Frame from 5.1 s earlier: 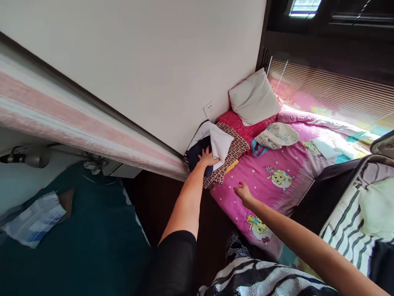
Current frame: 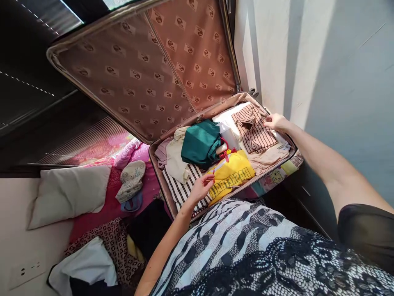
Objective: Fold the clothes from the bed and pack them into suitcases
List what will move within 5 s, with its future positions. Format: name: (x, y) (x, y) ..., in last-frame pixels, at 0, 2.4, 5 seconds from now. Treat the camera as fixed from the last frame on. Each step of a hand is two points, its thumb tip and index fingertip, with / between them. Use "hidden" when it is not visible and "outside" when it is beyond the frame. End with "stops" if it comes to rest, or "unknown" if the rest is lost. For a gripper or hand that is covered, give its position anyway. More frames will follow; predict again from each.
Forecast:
bundle of peach striped and cream clothes: hidden (252, 134) (145, 239)
left hand: (216, 182)/(216, 178) (250, 139)/(245, 128) (135, 251)/(116, 222)

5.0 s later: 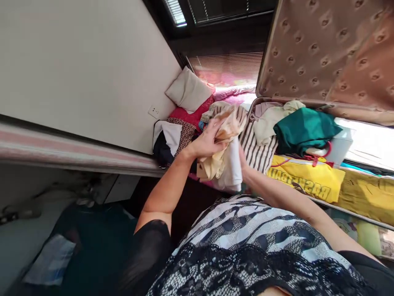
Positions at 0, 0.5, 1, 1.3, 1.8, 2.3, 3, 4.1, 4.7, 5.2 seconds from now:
bundle of peach striped and cream clothes: (223, 148) (217, 158) (221, 165) (220, 154) (220, 154) (220, 154) (220, 154) hidden hidden hidden
dark green garment: (306, 131) (306, 131) (306, 131) (306, 131) (301, 131) (313, 137) (314, 131) (221, 164) (219, 158) (225, 166)
left hand: (225, 146)/(230, 121) (221, 168)/(220, 152) (223, 166)/(225, 158) (250, 145)/(253, 140) (291, 136)/(285, 126) (297, 138)/(301, 133) (282, 130)/(288, 128) (215, 174)/(203, 165) (228, 172)/(225, 161) (239, 139)/(241, 136)

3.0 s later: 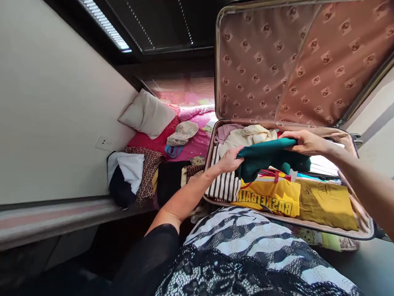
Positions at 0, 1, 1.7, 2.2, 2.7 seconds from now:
dark green garment: (269, 156) (194, 192) (190, 186) (194, 200) hidden
cream garment: (246, 136) (246, 136) (246, 136) (240, 144) (263, 137)
left hand: (242, 159)/(247, 156) (188, 204)/(174, 196) (202, 200)/(199, 186) (206, 166)/(209, 162) (252, 146)/(251, 136)

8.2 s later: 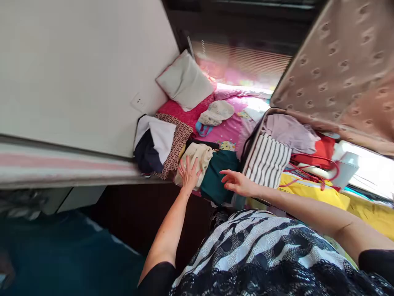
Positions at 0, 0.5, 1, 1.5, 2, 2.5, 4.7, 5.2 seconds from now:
cream garment: (194, 164) (198, 164) (204, 165) (204, 165) (204, 165) (204, 165) hidden hidden
dark-and-white striped garment: (267, 162) (267, 162) (268, 164) (268, 163) (260, 164) (269, 165) (191, 160) (191, 160)
white handheld steamer with red cord: (342, 170) (342, 170) (342, 170) (342, 170) (342, 170) (342, 170) (347, 170) (366, 168)
left hand: (201, 169)/(196, 159) (210, 157)/(208, 151) (264, 172)/(266, 161) (274, 180)/(266, 160) (248, 143)/(249, 147) (260, 154)/(256, 154) (292, 170)/(303, 154) (305, 168)/(305, 165)
right hand: (224, 188)/(218, 176) (284, 177)/(280, 173) unknown

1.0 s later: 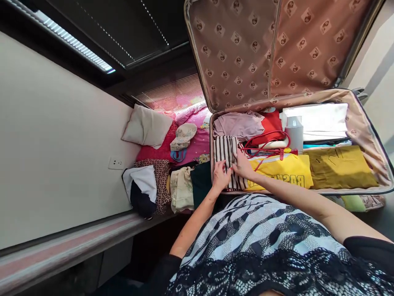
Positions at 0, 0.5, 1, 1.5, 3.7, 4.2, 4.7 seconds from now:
dark-and-white striped garment: (228, 162) (228, 161) (217, 167) (224, 164) (179, 186) stops
white handheld steamer with red cord: (292, 136) (292, 136) (292, 136) (292, 136) (294, 133) (298, 126) (273, 80)
left hand: (230, 170)/(228, 160) (238, 173)/(226, 159) (196, 157)/(207, 156) (205, 162)/(212, 160) (256, 154)/(257, 136) (260, 148)/(261, 145) (240, 127)/(231, 115)

